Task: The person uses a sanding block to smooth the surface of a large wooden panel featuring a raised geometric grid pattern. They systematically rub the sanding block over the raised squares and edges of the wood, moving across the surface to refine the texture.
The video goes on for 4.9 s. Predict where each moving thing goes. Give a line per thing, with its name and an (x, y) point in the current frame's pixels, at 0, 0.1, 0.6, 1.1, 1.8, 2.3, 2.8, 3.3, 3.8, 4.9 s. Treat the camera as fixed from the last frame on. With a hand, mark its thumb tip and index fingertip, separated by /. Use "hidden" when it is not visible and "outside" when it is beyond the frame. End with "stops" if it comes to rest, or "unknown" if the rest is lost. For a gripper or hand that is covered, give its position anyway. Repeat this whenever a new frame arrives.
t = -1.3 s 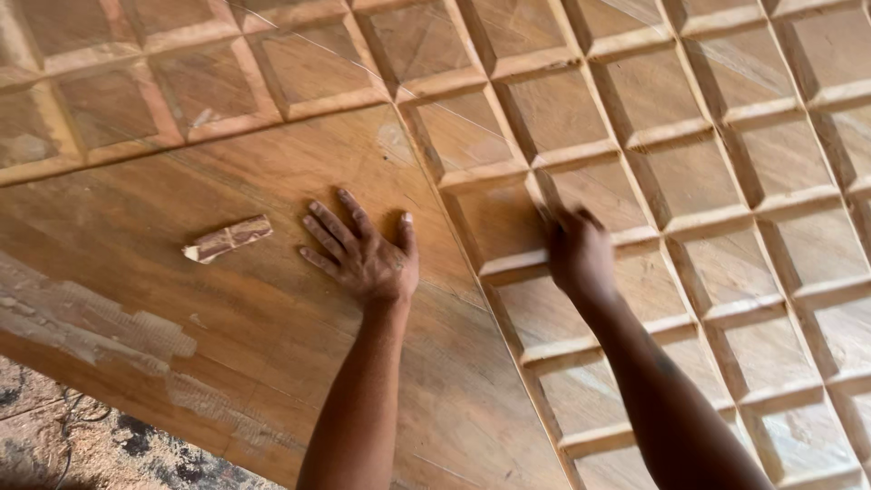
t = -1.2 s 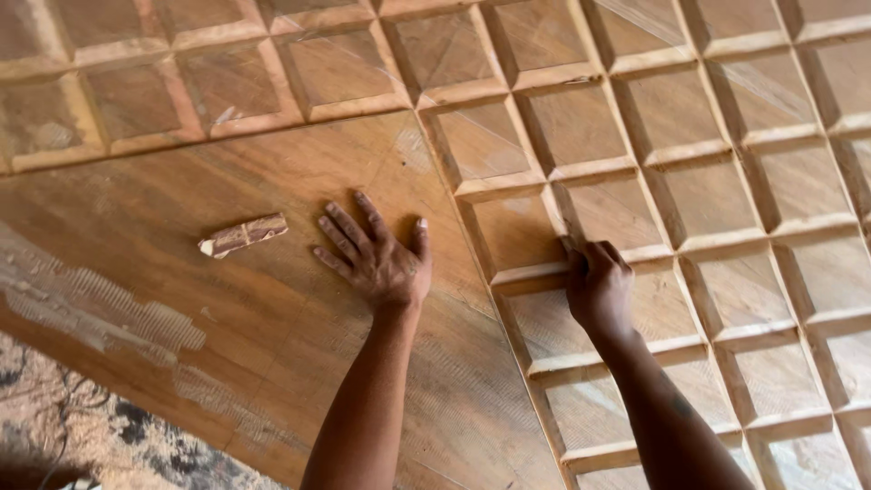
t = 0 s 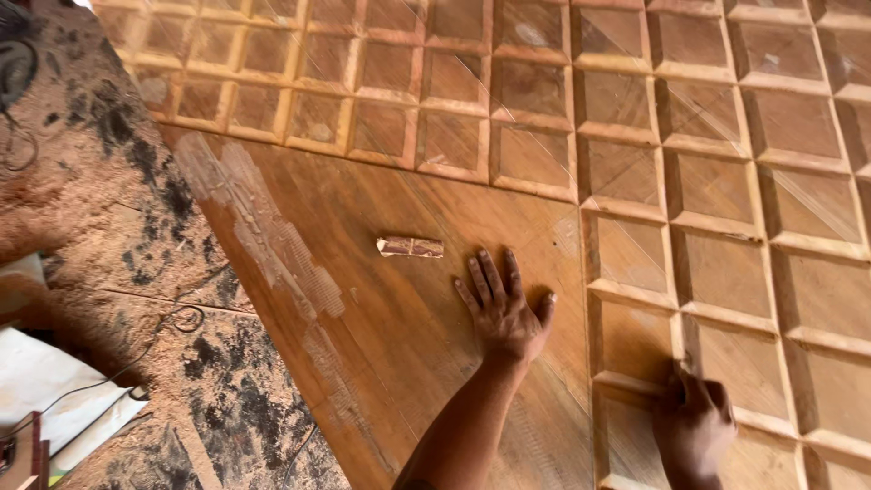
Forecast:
small sandpaper-wrapped sanding block: (682, 372) (684, 323) (677, 313) (691, 339) (675, 300) (670, 307) (688, 363) (680, 311) (676, 266) (691, 295)
left hand: (551, 293)/(503, 250) (552, 297)/(504, 253) (552, 296)/(504, 253) (551, 290)/(503, 249) (550, 293)/(501, 250) (542, 279)/(492, 237) (547, 278)/(497, 235) (544, 276)/(496, 232) (548, 276)/(498, 232) (552, 279)/(501, 236)
right hand: (674, 365)/(676, 361) (672, 334)/(675, 332) (673, 331)/(671, 328) (674, 344)/(672, 349) (674, 298)/(672, 304) (672, 337)/(671, 320) (681, 350)/(677, 338) (672, 324)/(670, 320) (666, 276)/(665, 274) (680, 301)/(682, 287)

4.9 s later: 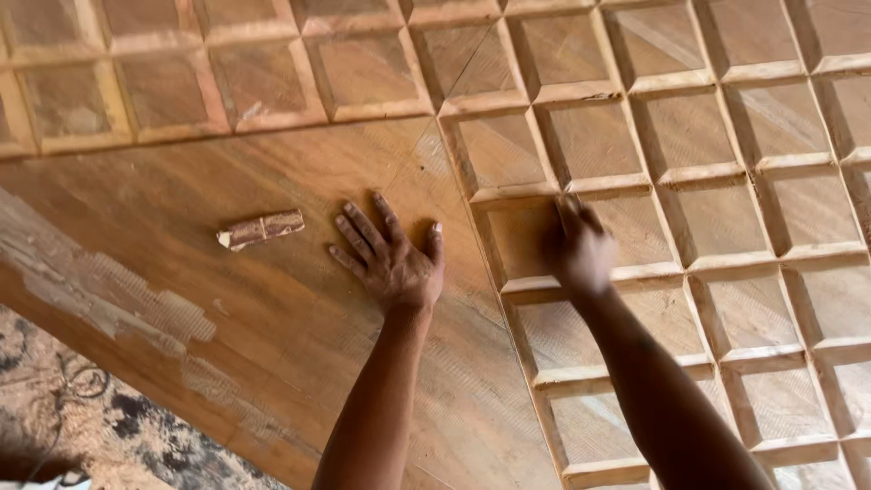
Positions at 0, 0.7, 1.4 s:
small sandpaper-wrapped sanding block: (568, 204) (566, 180) (543, 105)
right hand: (559, 213)/(559, 198) (557, 178)/(554, 170) (546, 126)/(543, 113)

